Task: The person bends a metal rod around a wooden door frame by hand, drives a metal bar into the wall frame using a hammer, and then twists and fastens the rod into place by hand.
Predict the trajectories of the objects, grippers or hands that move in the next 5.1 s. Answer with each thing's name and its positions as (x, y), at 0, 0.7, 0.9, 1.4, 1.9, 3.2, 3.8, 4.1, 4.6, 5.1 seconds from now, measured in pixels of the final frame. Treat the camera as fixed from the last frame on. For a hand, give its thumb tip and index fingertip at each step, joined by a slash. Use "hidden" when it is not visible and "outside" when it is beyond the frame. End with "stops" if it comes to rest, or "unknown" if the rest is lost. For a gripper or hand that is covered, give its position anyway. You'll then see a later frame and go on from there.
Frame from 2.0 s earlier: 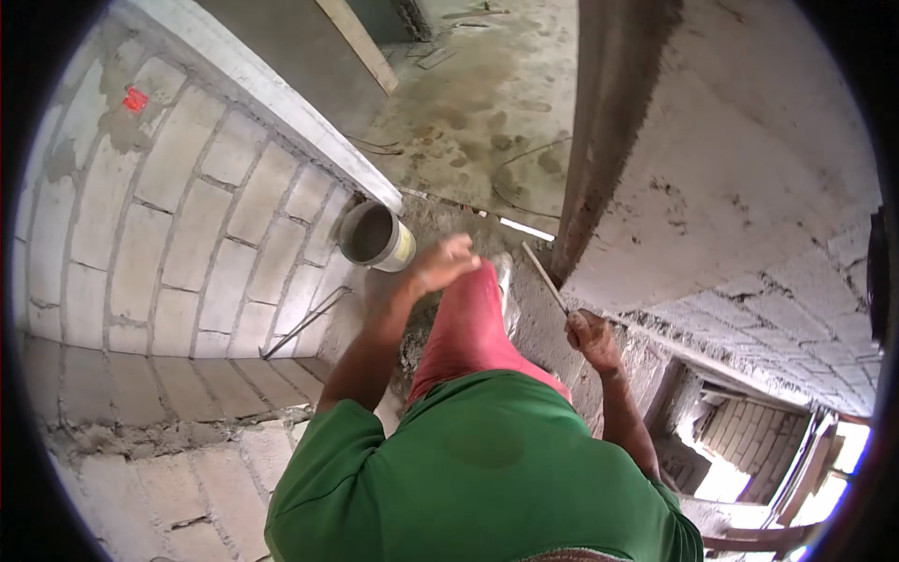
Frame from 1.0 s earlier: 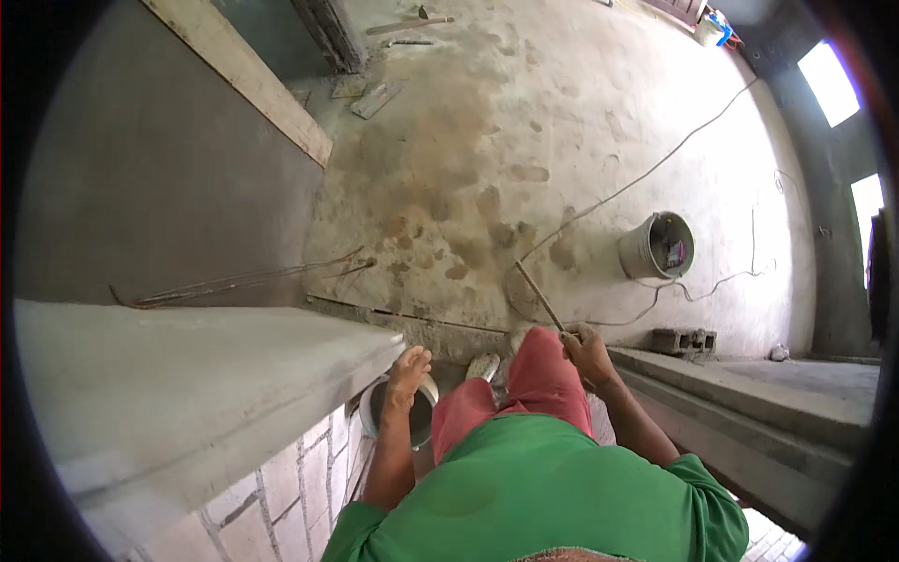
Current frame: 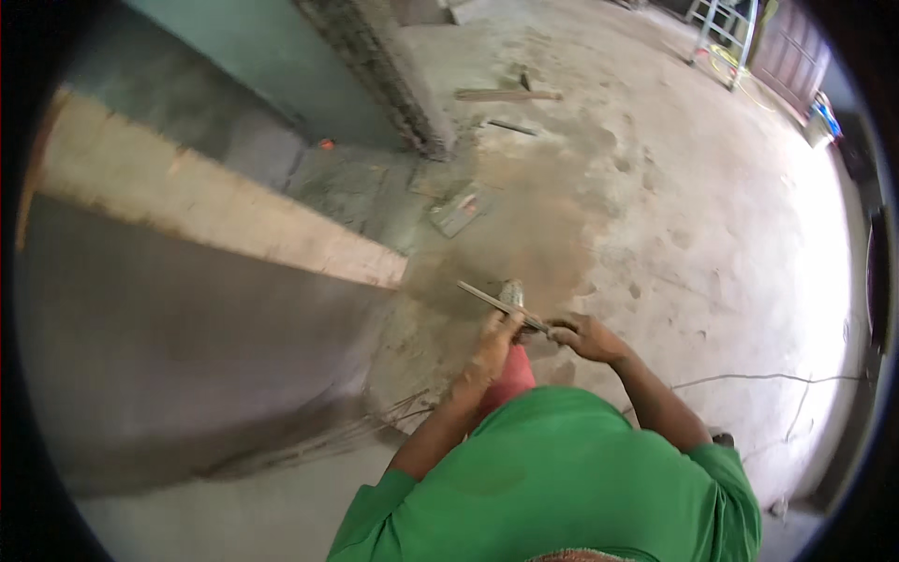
short cement-crusted metal bar: (503, 306) (476, 140) (487, 134) (514, 126) (503, 115) (276, 73) (238, 82) (218, 97) (195, 119) (195, 116)
claw hammer: (507, 126) (507, 126) (507, 126) (507, 126) (507, 121) (470, 71) (475, 84) (497, 100) (466, 99) (473, 108)
left hand: (518, 315)/(527, 314) (486, 140)/(484, 146) (494, 132)/(489, 140) (513, 123)/(506, 131) (509, 117)/(510, 119) (264, 74)/(263, 78) (219, 88)/(218, 88) (205, 103)/(204, 103) (179, 126)/(177, 127) (174, 127)/(174, 126)
right hand: (556, 332)/(554, 329) (604, 163)/(610, 166) (583, 135)/(589, 135) (588, 128)/(595, 126) (582, 123)/(588, 123) (470, 80)/(472, 77) (477, 91)/(476, 87) (504, 107)/(503, 103) (475, 104)/(474, 100) (480, 113)/(478, 108)

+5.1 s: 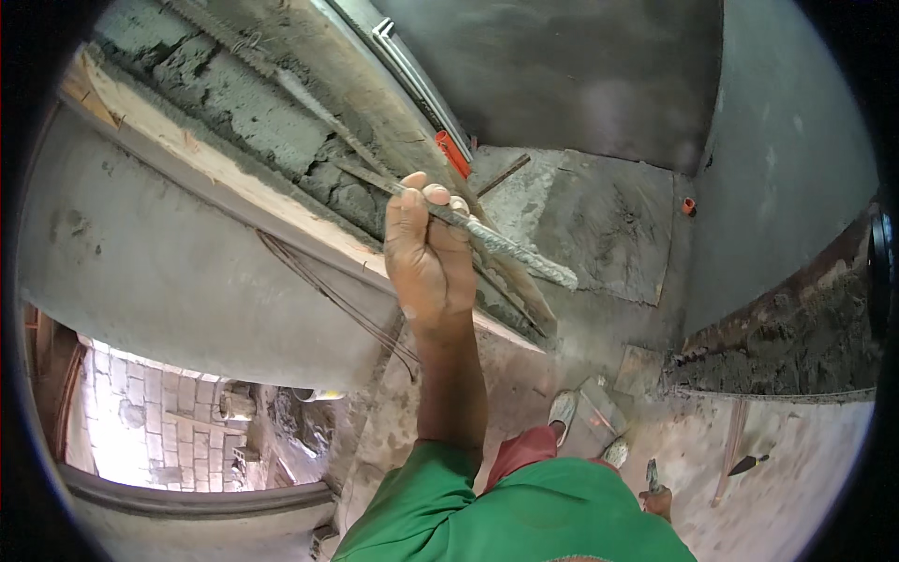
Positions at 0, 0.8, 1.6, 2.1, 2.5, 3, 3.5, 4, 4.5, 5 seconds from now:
short cement-crusted metal bar: (461, 222) (441, 176) (433, 159) (440, 159) (438, 170) (431, 158) (425, 153) (438, 146) (435, 145) (431, 140)
claw hammer: (653, 486) (654, 442) (619, 278) (631, 293) (635, 310) (591, 214) (586, 181) (646, 162) (676, 291) (609, 255)
left hand: (399, 202)/(419, 179) (383, 168)/(398, 152) (366, 158)/(389, 145) (376, 158)/(395, 147) (378, 162)/(401, 143) (381, 150)/(399, 139) (365, 167)/(392, 162) (352, 154)/(372, 136) (346, 156)/(366, 140) (350, 153)/(372, 133)
right hand: (642, 495)/(650, 493) (641, 438)/(646, 438) (633, 270)/(597, 278) (618, 312)/(606, 291) (648, 290)/(617, 305) (561, 162)/(556, 163) (547, 149)/(551, 154) (621, 128)/(628, 107) (677, 301)/(627, 309) (615, 268)/(578, 289)

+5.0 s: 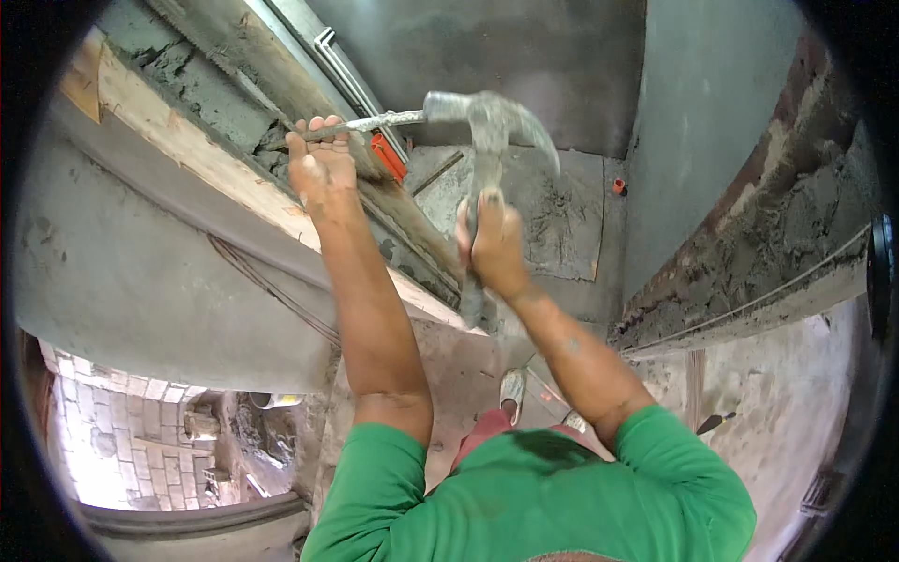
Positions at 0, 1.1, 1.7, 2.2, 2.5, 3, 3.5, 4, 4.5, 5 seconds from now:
short cement-crusted metal bar: (348, 126) (343, 130) (344, 125) (337, 130) (332, 131) (338, 125) (334, 130) stops
claw hammer: (485, 190) (481, 187) (477, 190) (509, 189) (492, 184) (520, 196) (487, 176) (514, 190) (473, 187) (489, 176)
right hand: (486, 195)/(465, 223) (484, 191)/(462, 222) (491, 186)/(469, 216) (503, 191)/(480, 226) (494, 178)/(476, 212) (500, 196)/(482, 220) (486, 172)/(472, 208) (521, 185)/(492, 220) (485, 192)/(471, 215) (488, 169)/(475, 206)

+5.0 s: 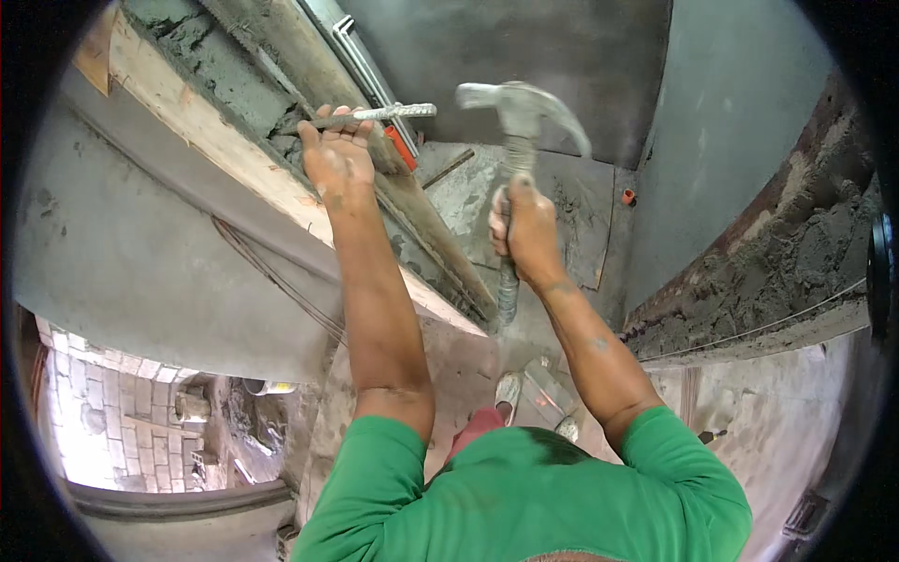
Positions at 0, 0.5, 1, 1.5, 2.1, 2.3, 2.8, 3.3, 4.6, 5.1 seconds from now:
claw hammer: (518, 180) (527, 195) (518, 190) (507, 189) (631, 452) (627, 489) (607, 523) hidden hidden hidden
left hand: (295, 126)/(327, 107) (297, 128)/(327, 106) (298, 129)/(329, 109) (298, 122)/(330, 102) (382, 176)/(379, 155) (500, 292)/(484, 263) (488, 412)/(486, 419) (483, 444)/(476, 445) (514, 498)/(511, 494) (519, 480)/(515, 476)
right hand: (518, 173)/(500, 209) (527, 197)/(492, 227) (525, 187)/(499, 224) (516, 182)/(490, 223) (626, 449)/(629, 458) (619, 490)/(623, 499) (595, 529)/(597, 535) (578, 555)/outside (633, 553)/(633, 559) (634, 521)/(638, 526)

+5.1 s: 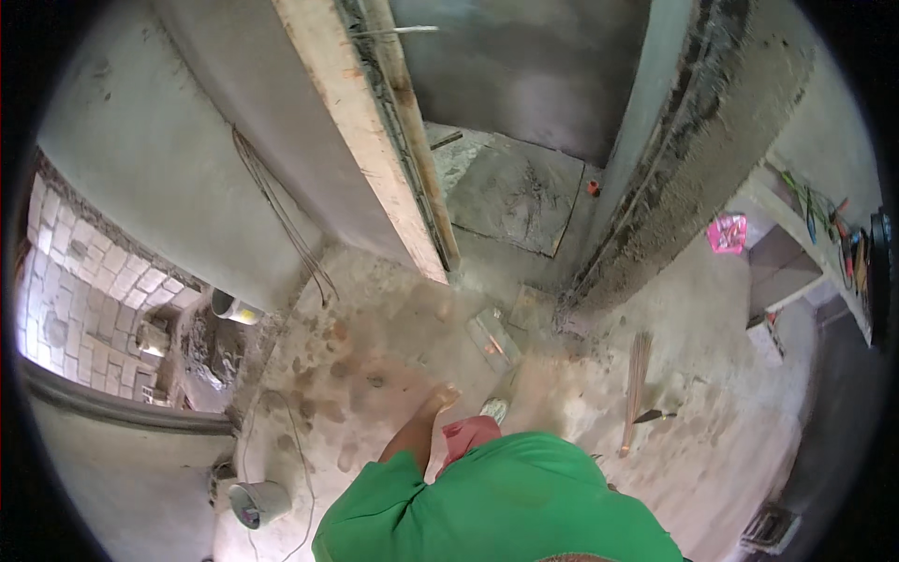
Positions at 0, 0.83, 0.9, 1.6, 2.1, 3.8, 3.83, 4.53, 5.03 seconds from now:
claw hammer: hidden (589, 451) (590, 452) (603, 459) (611, 463) (600, 496) (599, 500) (648, 470) (676, 450)
left hand: (460, 395)/(458, 394) (420, 416)/(420, 417) (417, 414)/(416, 414) (437, 432)/(434, 436) (435, 439)/(433, 442) (449, 402)/(445, 406) (451, 394)/(447, 400) (521, 396)/(520, 390) (515, 430)/(506, 427)
right hand: (579, 461)/(583, 470) (583, 460)/(591, 469) (585, 461)/(593, 469) (597, 488)/(604, 492) (607, 476)/(615, 482) (591, 500)/(593, 508) (590, 504)/(592, 513) (605, 477)/(605, 483) (666, 456)/(667, 463)

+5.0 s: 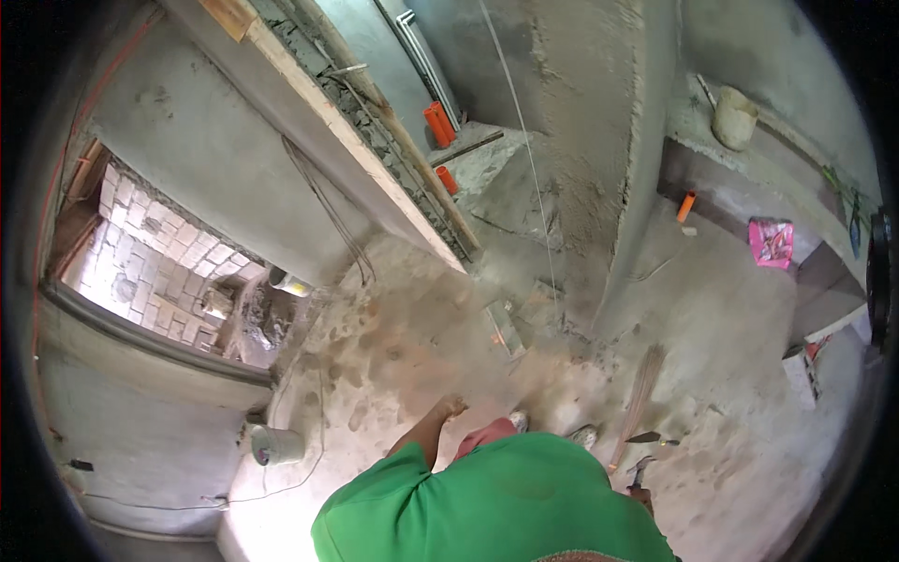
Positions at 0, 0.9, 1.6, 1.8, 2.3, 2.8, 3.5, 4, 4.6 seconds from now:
claw hammer: (638, 482) (614, 442) (604, 418) (601, 411) (592, 390) (541, 395) (548, 451) (558, 541) (611, 522)
left hand: (468, 410)/(464, 406) (409, 275)/(422, 277) (360, 102)/(377, 99) (351, 83)/(369, 79) (349, 77)/(361, 68) (440, 324)/(446, 321) (424, 366)/(426, 364) (455, 370)/(455, 369) (585, 375)/(588, 366)
right hand: (624, 485)/(624, 493) (581, 442)/(587, 449) (569, 367)/(576, 375) (562, 361)/(569, 369) (545, 366)/(551, 376) (534, 403)/(538, 413) (542, 467)/(544, 479) (544, 547)/(539, 552) (600, 529)/(592, 542)

